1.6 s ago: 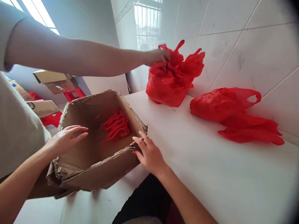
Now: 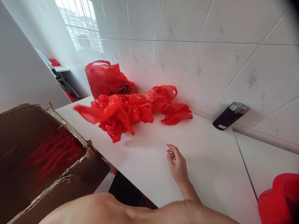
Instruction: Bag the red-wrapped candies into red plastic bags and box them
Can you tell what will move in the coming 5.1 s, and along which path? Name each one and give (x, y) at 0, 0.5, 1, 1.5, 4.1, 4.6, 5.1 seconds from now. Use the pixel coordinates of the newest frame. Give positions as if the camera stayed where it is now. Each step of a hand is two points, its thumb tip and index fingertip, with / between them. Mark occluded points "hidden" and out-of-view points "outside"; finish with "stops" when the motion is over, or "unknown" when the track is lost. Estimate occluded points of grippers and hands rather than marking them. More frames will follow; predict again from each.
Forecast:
red bag stuffed with plastic bags: (119, 113) (119, 113) (123, 128) (127, 124) (147, 93) stops
puffy red plastic bag with loop handles: (160, 98) (160, 98) (160, 98) (156, 98) (176, 103) stops
bunch of empty red plastic bags: (177, 114) (177, 114) (177, 114) (177, 114) (195, 117) (198, 121) (201, 116)
right hand: (169, 153)/(167, 147) (164, 153)/(168, 143) (148, 134)/(160, 117) (151, 112)/(151, 97) unknown

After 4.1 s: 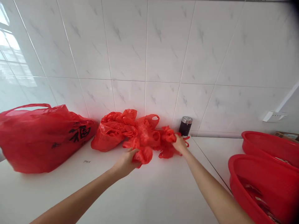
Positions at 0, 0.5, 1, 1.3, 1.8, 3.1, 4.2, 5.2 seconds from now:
bunch of empty red plastic bags: (167, 142) (170, 140) (170, 136) (170, 135) (177, 141) stops
small red plastic bag: hidden hidden hidden hidden hidden (168, 202) (186, 212) (166, 199)
left hand: (137, 162)/(142, 158) (171, 141)/(170, 137) (173, 138)/(175, 128) (166, 174)/(167, 163) (170, 190)/(169, 178) (159, 182)/(162, 180) (162, 201)/(164, 179) (145, 186)/(144, 182)

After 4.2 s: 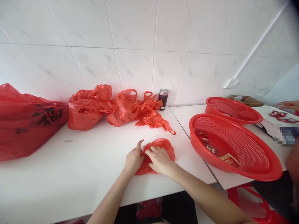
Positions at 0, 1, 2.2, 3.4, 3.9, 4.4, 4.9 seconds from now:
small red plastic bag: (156, 156) (141, 151) (152, 168) (158, 176) (149, 169) (147, 165) (141, 168)
large red plastic colander: (232, 147) (232, 147) (231, 143) (205, 142) stops
handful of red-wrapped candies: (217, 151) (217, 151) (217, 151) (183, 145) (186, 135) (147, 163) (145, 163)
left hand: (140, 154)/(141, 141) (123, 146)/(122, 144) (133, 159)/(132, 145) (137, 164)/(135, 151) (130, 163)/(126, 151) (131, 162)/(124, 147) (116, 166)/(114, 164)
right hand: (152, 163)/(147, 155) (158, 160)/(152, 146) (209, 157)/(204, 149) (184, 150)/(171, 135) (184, 136)/(178, 131) (151, 161)/(140, 145) (172, 180)/(168, 168)

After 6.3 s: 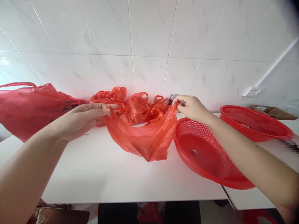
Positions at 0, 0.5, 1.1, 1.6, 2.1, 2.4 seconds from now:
small red plastic bag: (143, 136) (135, 148) (136, 135) (137, 152) (127, 151) (127, 152)
left hand: (109, 106)/(107, 109) (141, 113)/(134, 120) (137, 127)/(136, 130) (130, 126)/(137, 121) (109, 150)/(113, 153) (118, 141)/(122, 144)
right hand: (180, 107)/(175, 108) (136, 106)/(124, 98) (138, 120)/(133, 113) (136, 124)/(134, 129) (151, 126)/(151, 128) (138, 130)/(136, 132)

